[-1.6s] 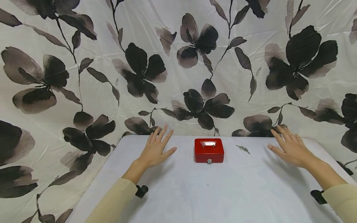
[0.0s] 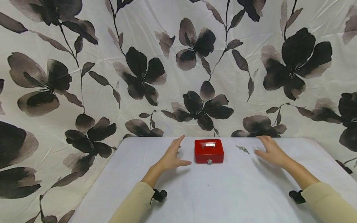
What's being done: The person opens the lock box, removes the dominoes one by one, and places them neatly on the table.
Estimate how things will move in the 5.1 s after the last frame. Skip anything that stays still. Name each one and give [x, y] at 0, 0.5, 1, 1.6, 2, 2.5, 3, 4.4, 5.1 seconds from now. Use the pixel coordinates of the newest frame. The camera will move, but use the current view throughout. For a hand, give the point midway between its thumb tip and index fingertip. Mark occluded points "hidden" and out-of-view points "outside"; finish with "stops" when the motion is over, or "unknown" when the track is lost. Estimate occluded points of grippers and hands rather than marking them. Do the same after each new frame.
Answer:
left hand: [183, 148] [188, 148] [189, 149] [190, 149] [193, 149] stops
right hand: [249, 143] [247, 145] [247, 146] [243, 146] [240, 147] [238, 148] [237, 149] stops

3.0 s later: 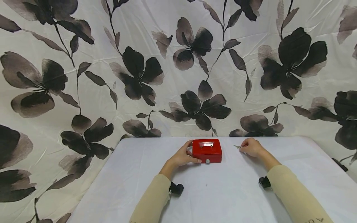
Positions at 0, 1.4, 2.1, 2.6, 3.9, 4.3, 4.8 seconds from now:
small silver keys on a ring: [239, 147] [238, 147] [237, 148] [238, 147] [237, 149] [234, 151] [231, 152]
right hand: [235, 148] [233, 147] [233, 149] [234, 148] [231, 150] [229, 151] [226, 153]

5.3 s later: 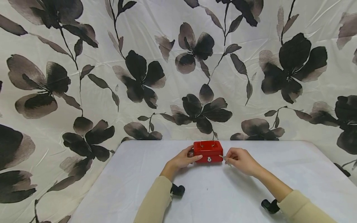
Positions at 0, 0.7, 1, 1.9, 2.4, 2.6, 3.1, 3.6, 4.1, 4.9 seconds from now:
small silver keys on a ring: [225, 159] [215, 161] [214, 162] [212, 163] stops
right hand: [219, 159] [211, 162] [210, 163] [207, 163] stops

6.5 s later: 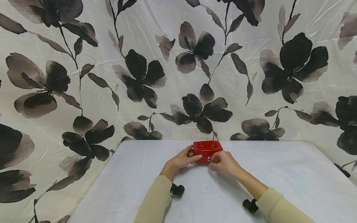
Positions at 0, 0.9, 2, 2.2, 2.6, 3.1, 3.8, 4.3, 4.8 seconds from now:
small silver keys on a ring: [210, 162] [210, 163] [210, 165] [210, 165] [210, 165] [210, 165] [210, 164] [209, 165] [208, 171]

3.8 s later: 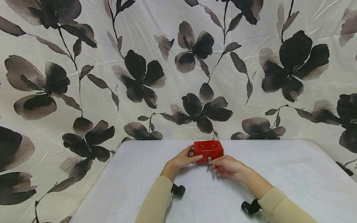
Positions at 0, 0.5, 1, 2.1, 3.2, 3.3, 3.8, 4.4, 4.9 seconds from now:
right hand: [204, 162] [205, 163] [211, 163] [215, 152] [210, 151] stops

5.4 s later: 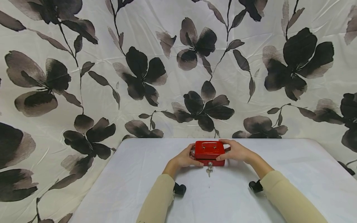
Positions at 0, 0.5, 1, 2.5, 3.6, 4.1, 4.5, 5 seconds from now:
right hand: [212, 148] [211, 145] [212, 143] [211, 136] [212, 133] [213, 131] [213, 130] [215, 129]

